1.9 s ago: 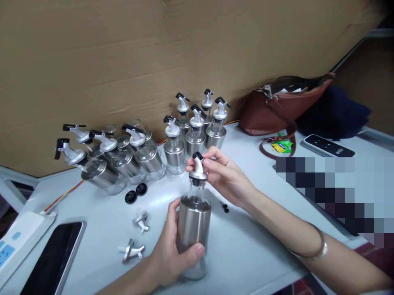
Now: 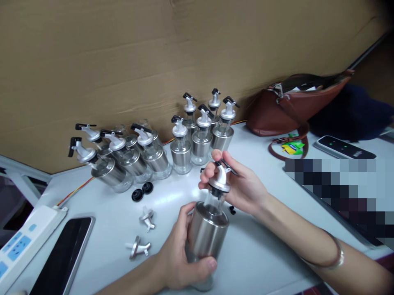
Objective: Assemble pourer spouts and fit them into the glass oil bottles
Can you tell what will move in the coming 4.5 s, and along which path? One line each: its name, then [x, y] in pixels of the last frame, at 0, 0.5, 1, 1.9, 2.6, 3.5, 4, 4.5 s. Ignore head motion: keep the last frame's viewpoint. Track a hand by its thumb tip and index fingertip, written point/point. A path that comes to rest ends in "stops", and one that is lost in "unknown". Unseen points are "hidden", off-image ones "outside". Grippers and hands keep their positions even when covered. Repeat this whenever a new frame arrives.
glass oil bottle with steel sleeve: [207, 233] [205, 232] [204, 231] [206, 235] [209, 238] [192, 168] [181, 148] [181, 148]
black spout lever: [222, 164] [220, 164] [217, 163] [218, 165] [221, 169] [193, 136] [176, 116] [176, 116]
left hand: [219, 265]/[201, 206] [217, 263]/[198, 206] [217, 261]/[199, 204] [218, 266]/[202, 206] [221, 277]/[204, 207] [202, 227]/[191, 186] [207, 237]/[213, 206] unknown
right hand: [219, 152]/[218, 162] [215, 156]/[212, 159] [215, 154]/[210, 163] [216, 154]/[206, 165] [214, 158]/[208, 172] [194, 171]/[193, 160] [186, 168]/[185, 167] [154, 228]/[139, 230]

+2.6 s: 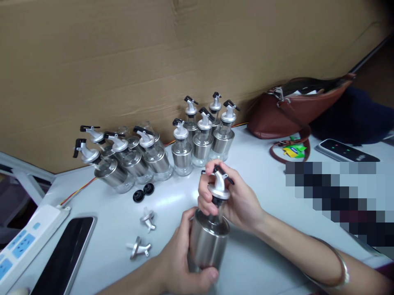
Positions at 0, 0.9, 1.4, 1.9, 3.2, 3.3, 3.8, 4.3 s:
glass oil bottle with steel sleeve: [209, 240] [192, 171] [181, 150] stops
black spout lever: [221, 171] [195, 139] [179, 118] stops
silver pourer spout: [148, 220] [148, 220] [148, 220] [148, 220] [197, 214] [201, 218] [192, 213] [192, 212]
left hand: [220, 279]/[204, 209] [202, 230]/[191, 188] [207, 239]/[214, 209] unknown
right hand: [214, 160]/[208, 174] [194, 173]/[194, 162] [186, 170]/[186, 169] [154, 229]/[140, 231] [201, 199]/[203, 209] [212, 197]/[213, 203] [227, 210]/[231, 217] [230, 210]/[227, 219]

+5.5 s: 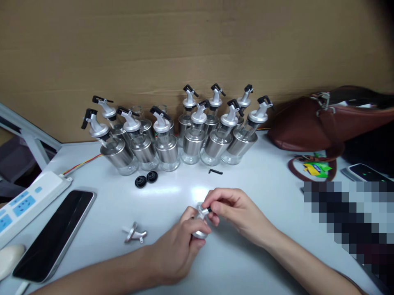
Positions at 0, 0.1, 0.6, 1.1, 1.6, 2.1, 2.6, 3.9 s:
silver pourer spout: [200, 223] [200, 224] [204, 233] [207, 214] [202, 199] [207, 197] [202, 201] [201, 208]
small black spout cap: [209, 210] [209, 210] [214, 221] hidden hidden hidden [216, 202] hidden
black ribbed stopper: [152, 177] [152, 177] [152, 177] [152, 177] [154, 178] [187, 197] [191, 203] [194, 211]
left hand: [202, 237]/[214, 236] [203, 239]/[214, 236] [202, 246]/[211, 245] [186, 213]/[189, 192] [150, 177]/[155, 180] [185, 200]/[185, 196] [193, 204]/[189, 199] [186, 212]/[188, 217]
right hand: [208, 205]/[203, 210] [209, 206]/[201, 210] [213, 215]/[197, 222] [209, 203]/[213, 208] [209, 202]/[201, 197] [206, 202]/[208, 198] [204, 205]/[204, 206] [198, 205]/[193, 207]

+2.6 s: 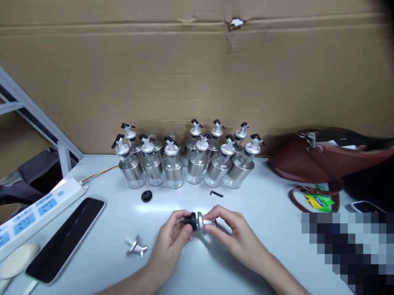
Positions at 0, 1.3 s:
left hand: [193, 221]/[190, 218] [187, 227]/[188, 234]
right hand: [204, 224]/[204, 225] [198, 223]/[193, 225]

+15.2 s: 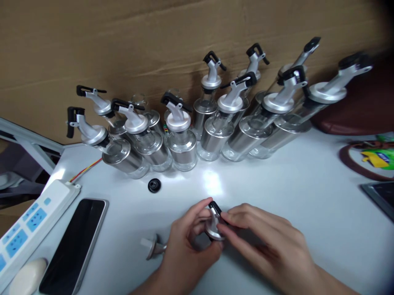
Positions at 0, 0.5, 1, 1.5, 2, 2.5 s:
left hand: [221, 244]/[214, 201] [219, 242]/[209, 206] [221, 242]/[211, 198] [221, 240]/[211, 206] [221, 244]/[211, 209] [219, 242]/[208, 207]
right hand: [225, 224]/[225, 230] [222, 233]/[214, 231] [230, 219]/[224, 222] [228, 225]/[223, 232] [226, 231]/[222, 237] [222, 237]/[216, 236]

